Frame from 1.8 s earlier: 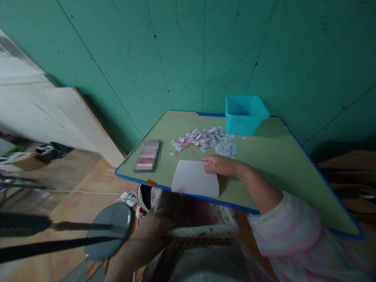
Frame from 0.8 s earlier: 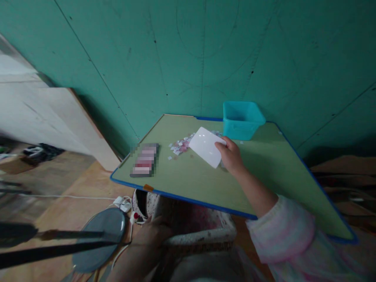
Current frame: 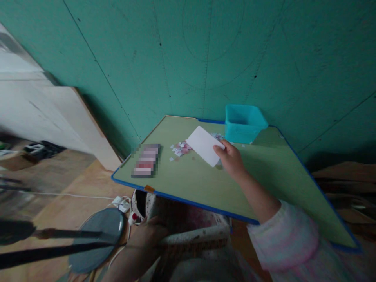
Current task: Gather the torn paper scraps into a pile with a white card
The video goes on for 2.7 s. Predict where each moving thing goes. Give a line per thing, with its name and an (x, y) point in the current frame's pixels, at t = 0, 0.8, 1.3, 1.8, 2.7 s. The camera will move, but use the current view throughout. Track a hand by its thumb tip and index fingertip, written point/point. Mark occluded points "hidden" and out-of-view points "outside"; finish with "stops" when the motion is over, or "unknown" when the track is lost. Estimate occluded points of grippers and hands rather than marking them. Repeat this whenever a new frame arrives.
white card: (205, 146) (196, 154) (204, 150) (201, 159) (191, 167)
right hand: (214, 146)/(212, 146) (206, 154)/(203, 153) (213, 148)/(211, 149) (211, 153)/(210, 154) (201, 161)/(200, 163)

